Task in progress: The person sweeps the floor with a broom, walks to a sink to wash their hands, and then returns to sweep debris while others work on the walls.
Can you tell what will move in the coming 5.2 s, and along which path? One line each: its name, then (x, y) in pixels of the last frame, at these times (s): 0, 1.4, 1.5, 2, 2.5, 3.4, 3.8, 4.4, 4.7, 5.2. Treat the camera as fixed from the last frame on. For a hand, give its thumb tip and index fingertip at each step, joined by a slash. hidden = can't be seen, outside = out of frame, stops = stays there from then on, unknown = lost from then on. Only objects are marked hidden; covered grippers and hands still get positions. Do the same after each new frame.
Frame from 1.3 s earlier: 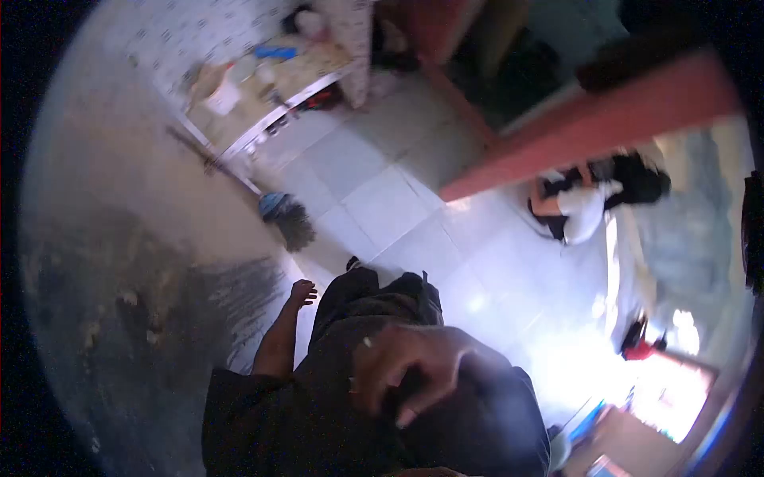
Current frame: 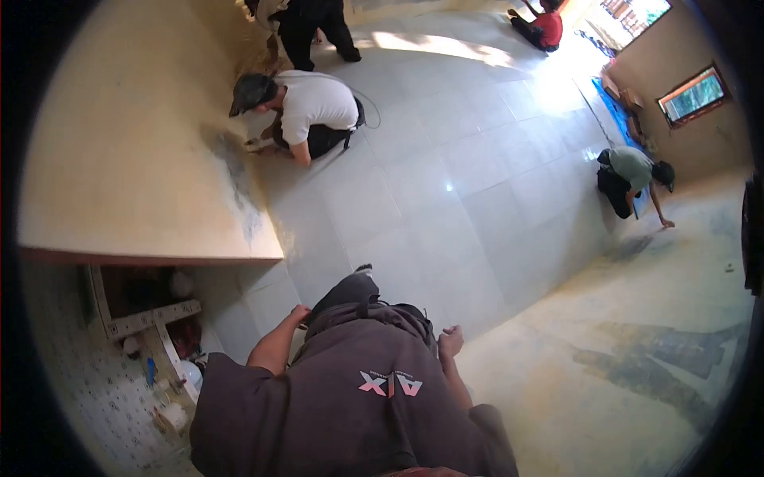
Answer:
torn brown piece of sandpaper: hidden (419, 16) (419, 16) (419, 16) (419, 16) (419, 16) (412, 23) (450, 27) (447, 53) (447, 53)
left hand: (313, 313)/(314, 313) (425, 90)/(422, 95) (434, 76)/(433, 80) (469, 31)/(466, 33) (481, 9)/(477, 12) (434, 18)/(431, 17) (421, 19)/(419, 16) (464, 1)/(463, 1) (462, 22)/(454, 23) (519, 47)/(518, 54)
right hand: (444, 334)/(449, 328) (528, 101)/(527, 100) (528, 100)/(527, 101) (539, 85)/(538, 89) (526, 13)/(525, 14) (490, 8)/(487, 6) (482, 7)/(481, 6) (485, 7)/(484, 7) (497, 14)/(497, 16) (531, 29)/(528, 29)

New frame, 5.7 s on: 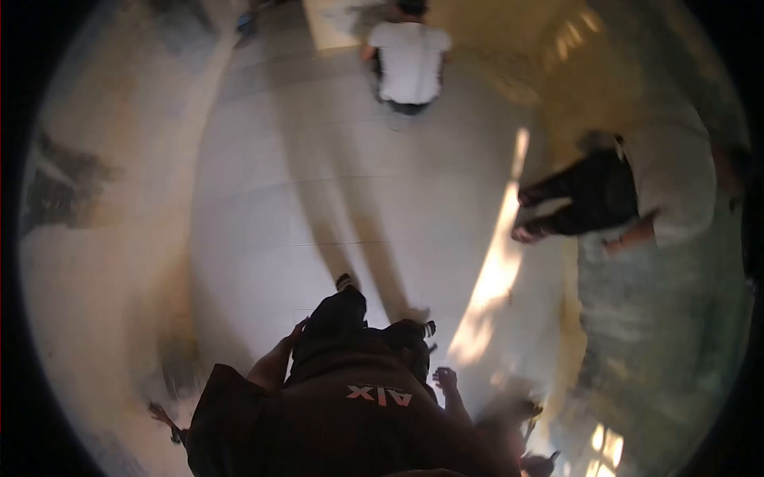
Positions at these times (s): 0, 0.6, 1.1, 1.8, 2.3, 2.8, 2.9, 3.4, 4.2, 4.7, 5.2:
broom with blue head and dark handle: hidden hidden hidden hidden (249, 16) (249, 16) (249, 16) outside outside outside outside
left hand: (314, 321)/(320, 325) (257, 238)/(260, 240) (227, 187)/(231, 191) (204, 86)/(206, 89) (196, 65)/(197, 67) (210, 12)/(210, 14) outside outside outside outside outside
right hand: (437, 370)/(436, 367) (384, 221)/(385, 221) (293, 79)/(296, 79) outside outside (269, 10)/(272, 11) (269, 9)/(270, 10) outside outside outside outside

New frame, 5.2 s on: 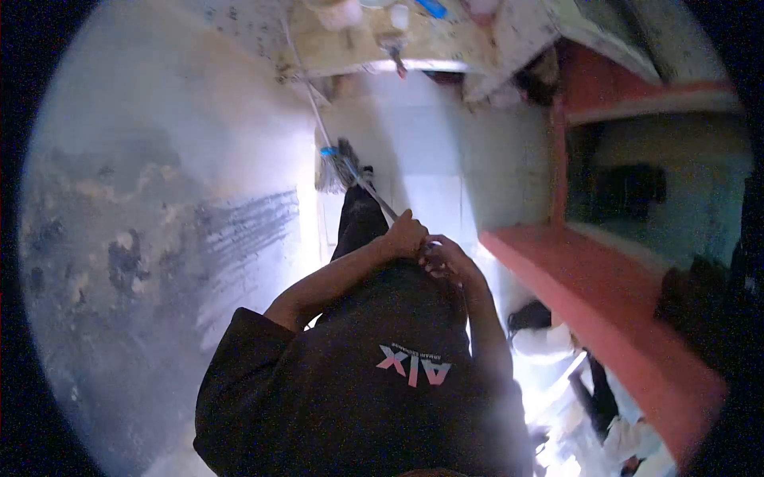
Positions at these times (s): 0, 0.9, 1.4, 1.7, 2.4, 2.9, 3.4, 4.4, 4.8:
broom with blue head and dark handle: (370, 191) (421, 309) (396, 337) (379, 316) (377, 304) (350, 340) (375, 344) (449, 318) (410, 353)
left hand: (418, 247)/(416, 240) (360, 333)/(362, 326) (365, 386)/(361, 378) (385, 377)/(379, 370) (409, 378)/(407, 375) (396, 368)/(385, 359) (421, 364)/(416, 359) (483, 337)/(481, 331) (445, 363)/(437, 353)
right hand: (427, 248)/(422, 241) (435, 352)/(446, 349) (424, 370)/(433, 366) (412, 346)/(420, 343) (425, 337)/(430, 333) (413, 367)/(414, 360) (430, 381)/(432, 373) (496, 365)/(494, 356) (463, 383)/(455, 374)

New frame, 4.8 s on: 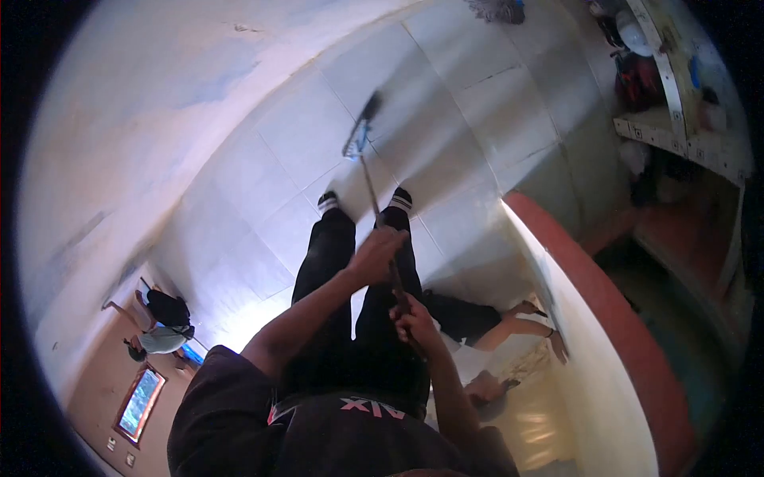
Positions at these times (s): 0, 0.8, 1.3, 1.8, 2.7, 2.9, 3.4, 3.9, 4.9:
broom with blue head and dark handle: (371, 193) (228, 243) (183, 254) (243, 209) (191, 228) (197, 232) (151, 278) (175, 242) (175, 273)
left hand: (390, 263)/(400, 238) (268, 324)/(270, 323) (267, 326)/(271, 325) (255, 318)/(257, 315) (209, 314)/(212, 311) (217, 326)/(219, 325) (227, 339)/(231, 339) (223, 333)/(227, 331) (187, 284)/(187, 286)
right hand: (402, 320)/(398, 295) (258, 325)/(265, 327) (202, 255)/(213, 253) (275, 274)/(296, 280) (206, 249)/(220, 251) (212, 276)/(227, 283) (166, 286)/(173, 285) (186, 259)/(195, 257) (172, 416)/(172, 414)

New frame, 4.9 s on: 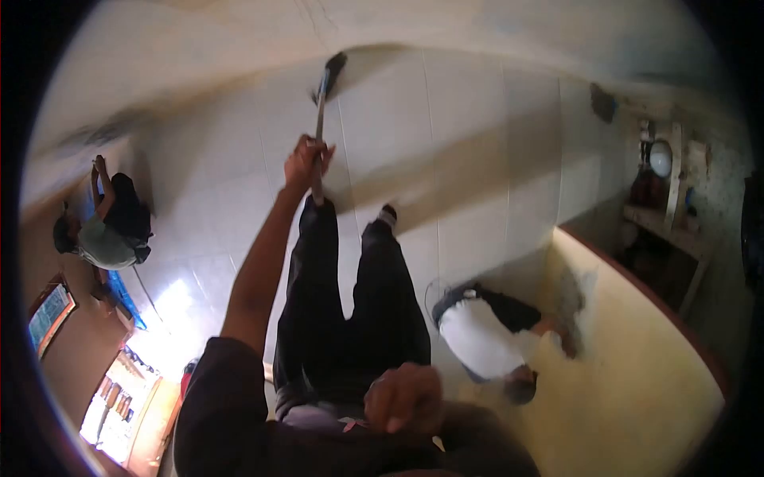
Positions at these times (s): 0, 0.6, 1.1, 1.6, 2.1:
broom with blue head and dark handle: (320, 123) (324, 119) (318, 142) (356, 192) (291, 212)
left hand: (333, 151)/(324, 153) (333, 138)/(323, 134) (336, 183)/(327, 180) (387, 263)/(392, 252) (338, 265)/(343, 248)
right hand: (413, 432)/(386, 430) (379, 319)/(386, 302) (372, 273)/(386, 268) (369, 291)/(372, 278) (354, 305)/(355, 287)

